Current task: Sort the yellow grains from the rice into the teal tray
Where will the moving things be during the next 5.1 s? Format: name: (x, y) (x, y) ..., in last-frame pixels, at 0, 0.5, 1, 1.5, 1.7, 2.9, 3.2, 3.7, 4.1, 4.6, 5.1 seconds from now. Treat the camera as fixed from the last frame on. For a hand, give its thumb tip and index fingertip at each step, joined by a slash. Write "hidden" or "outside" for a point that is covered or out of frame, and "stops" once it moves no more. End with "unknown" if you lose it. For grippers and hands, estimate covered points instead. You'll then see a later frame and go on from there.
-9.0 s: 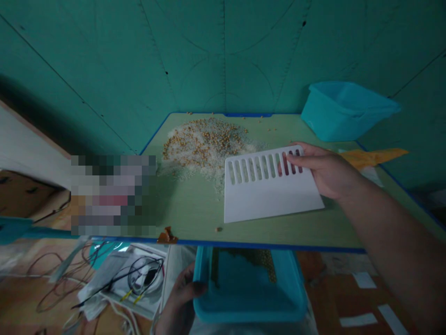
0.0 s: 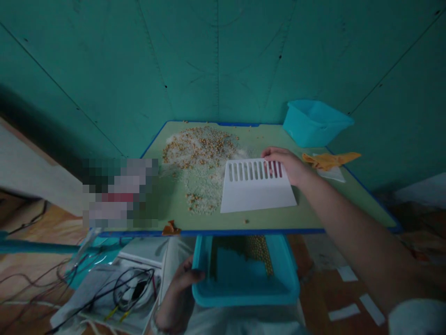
white slotted plastic scraper: (257, 186) (260, 189) (246, 203) (242, 207) (242, 195) (221, 163) (223, 169) (218, 178) (216, 183) (215, 191) (215, 194)
teal tray with yellow grains: (245, 268) (245, 267) (248, 264) (243, 256) (246, 253) (220, 255) (216, 255) (212, 252) (213, 252) (208, 253) (212, 253)
left hand: (206, 276)/(212, 260) (207, 280)/(214, 258) (208, 273)/(217, 259) (208, 261)/(214, 246) (209, 260)/(214, 244) (184, 264)/(190, 250) (178, 261)/(182, 250) (176, 256)/(179, 244) (175, 255)/(178, 243) (170, 259)/(173, 250) (174, 259)/(176, 252)
right hand: (265, 161)/(265, 158) (269, 165)/(268, 162) (254, 173)/(253, 171) (248, 180)/(250, 178) (255, 168)/(255, 168) (239, 136)/(240, 140) (237, 145)/(237, 148) (232, 153)/(231, 156) (229, 154)/(228, 160) (228, 161)/(226, 164) (226, 164)/(224, 168)

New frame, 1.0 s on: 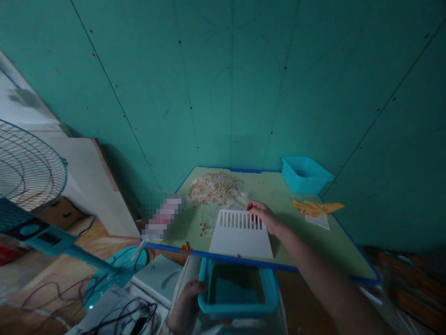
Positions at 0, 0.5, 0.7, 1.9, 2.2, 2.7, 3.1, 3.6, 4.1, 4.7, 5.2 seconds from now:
white slotted plastic scraper: (241, 234) (236, 237) (236, 227) (226, 204) (228, 208) (223, 213) (221, 217) (220, 222) (219, 225) (215, 215) (215, 218)
teal tray with yellow grains: (238, 286) (235, 278) (237, 276) (219, 276) (216, 274) (214, 271) (214, 272) (211, 271) (214, 272) (205, 270) (206, 271)
left hand: (208, 285)/(216, 276) (210, 275)/(215, 265) (210, 275)/(216, 264) (194, 277)/(199, 267) (190, 273)/(193, 265) (189, 268)/(192, 260) (189, 267)/(192, 259) (185, 269)/(188, 263) (188, 270)/(190, 265) (182, 268)/(185, 262) (183, 267)/(187, 258)
right hand: (248, 212)/(248, 211) (242, 217)/(244, 216) (247, 210)/(248, 209) (238, 188)/(240, 189) (237, 193)/(239, 193) (234, 198)/(234, 198) (231, 198)/(232, 201) (230, 203)/(230, 204) (228, 205)/(228, 207) (229, 202)/(228, 201) (228, 203)/(227, 203)

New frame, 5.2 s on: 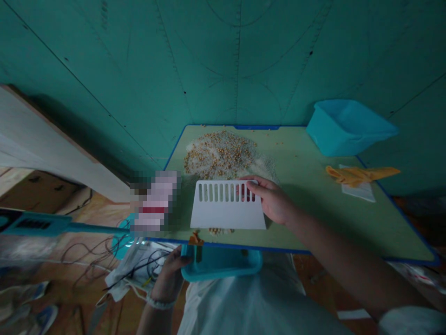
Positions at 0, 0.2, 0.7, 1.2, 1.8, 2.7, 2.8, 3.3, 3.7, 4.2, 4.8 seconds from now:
white slotted plastic scraper: (228, 205) (228, 206) (228, 209) (233, 210) (234, 216) (236, 209) (236, 209) (236, 213) (234, 216) (246, 266) (249, 279)
teal tray with yellow grains: (222, 259) (222, 259) (226, 259) (231, 261) (231, 260) (232, 261) (233, 261) (233, 260) (234, 262) (203, 271) (207, 266)
left hand: (193, 260)/(197, 248) (194, 259)/(198, 247) (196, 259)/(200, 248) (200, 261)/(203, 251) (200, 261)/(204, 249) (200, 261)/(203, 252) (200, 261)/(202, 252) (202, 260)/(204, 251) (202, 261)/(205, 250) (202, 264)/(203, 257) (203, 265)/(205, 257)
right hand: (245, 183)/(242, 181) (245, 185)/(242, 183) (246, 186)/(242, 184) (248, 186)/(244, 184) (251, 190)/(245, 187) (249, 188)/(246, 183) (249, 188)/(246, 184) (248, 190)/(245, 186) (249, 191)/(245, 187) (297, 289)/(286, 280) (292, 313)/(272, 311)

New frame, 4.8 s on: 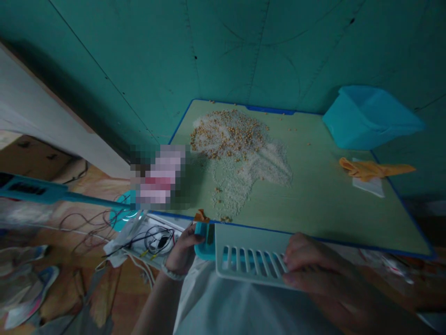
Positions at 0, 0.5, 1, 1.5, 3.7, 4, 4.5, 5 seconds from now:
white slotted plastic scraper: (258, 256) (263, 236) (271, 226) (284, 228) hidden (256, 242) (252, 252) (244, 249)
teal tray with yellow grains: (209, 242) (225, 244) (237, 241) (239, 242) (231, 244) (223, 243) (217, 245) (208, 243)
right hand: (300, 288)/(284, 286) (302, 261)/(288, 259) (310, 252)/(298, 250) (323, 251)/(318, 247) unknown

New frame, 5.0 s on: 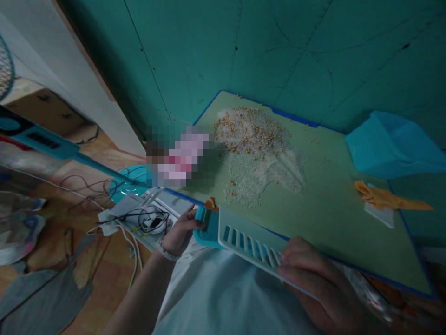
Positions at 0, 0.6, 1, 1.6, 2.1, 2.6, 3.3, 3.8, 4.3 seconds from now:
white slotted plastic scraper: (254, 242) (267, 228) (278, 214) (267, 229) (268, 225) (266, 230) (260, 240) (269, 232) (271, 217)
teal tray with yellow grains: (212, 231) (232, 233) (235, 232) (231, 233) (237, 235) (234, 236) (221, 234) (237, 236) (237, 235)
right hand: (293, 275)/(277, 276) (304, 262)/(287, 258) (309, 246)/(299, 240) (306, 256)/(295, 256) (307, 255)/(298, 254) (306, 258)/(296, 258) (300, 273)/(292, 270) (315, 265)/(307, 265) (303, 250)/(294, 241)

